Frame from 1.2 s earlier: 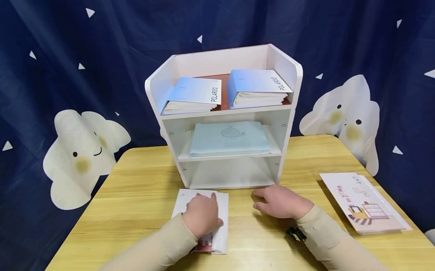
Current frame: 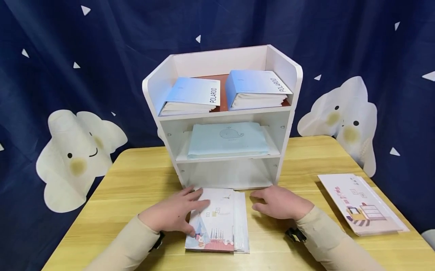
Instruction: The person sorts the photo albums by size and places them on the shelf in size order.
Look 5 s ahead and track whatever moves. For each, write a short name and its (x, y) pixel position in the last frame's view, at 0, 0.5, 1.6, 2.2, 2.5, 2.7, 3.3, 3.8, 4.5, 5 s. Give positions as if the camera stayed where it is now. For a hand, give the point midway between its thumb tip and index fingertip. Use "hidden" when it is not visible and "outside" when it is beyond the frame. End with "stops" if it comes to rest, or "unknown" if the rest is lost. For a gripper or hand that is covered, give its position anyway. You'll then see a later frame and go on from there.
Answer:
white album with blue tent illustration: (217, 219) (232, 217) (237, 217) (232, 218) (231, 218) (228, 218) (221, 210) (210, 193) (209, 189) (208, 182)
left hand: (204, 219) (215, 218) (208, 201) (217, 209) (217, 214) (215, 217) (208, 209) (195, 199) stops
right hand: (251, 203) (251, 205) (260, 190) (257, 192) (256, 192) (255, 193) (230, 204) (231, 197) (226, 220) (219, 207)

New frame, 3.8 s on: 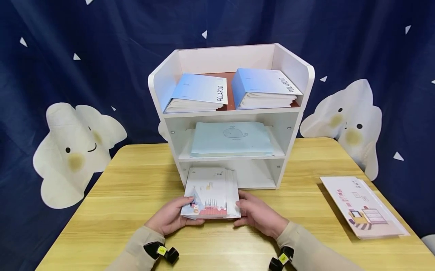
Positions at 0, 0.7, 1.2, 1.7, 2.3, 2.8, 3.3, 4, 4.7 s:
white album with blue tent illustration: (211, 193) (210, 189) (210, 181) (210, 174) stops
white album with living room illustration: (362, 206) (362, 206) (362, 206) (362, 206) (362, 206) (362, 206) (355, 207) (341, 212) (295, 224)
right hand: (233, 197) (228, 221) (221, 207) (214, 198) (233, 200) (320, 180) (343, 188) (330, 193) (286, 205)

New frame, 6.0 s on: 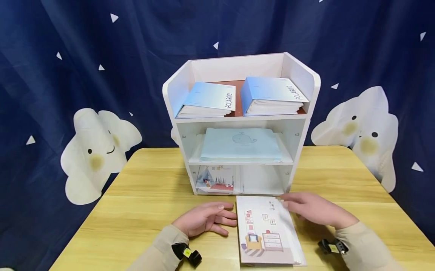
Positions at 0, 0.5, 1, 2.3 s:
left hand: (228, 208) (238, 210) (248, 215) unknown
right hand: (280, 201) (291, 196) (278, 207) unknown

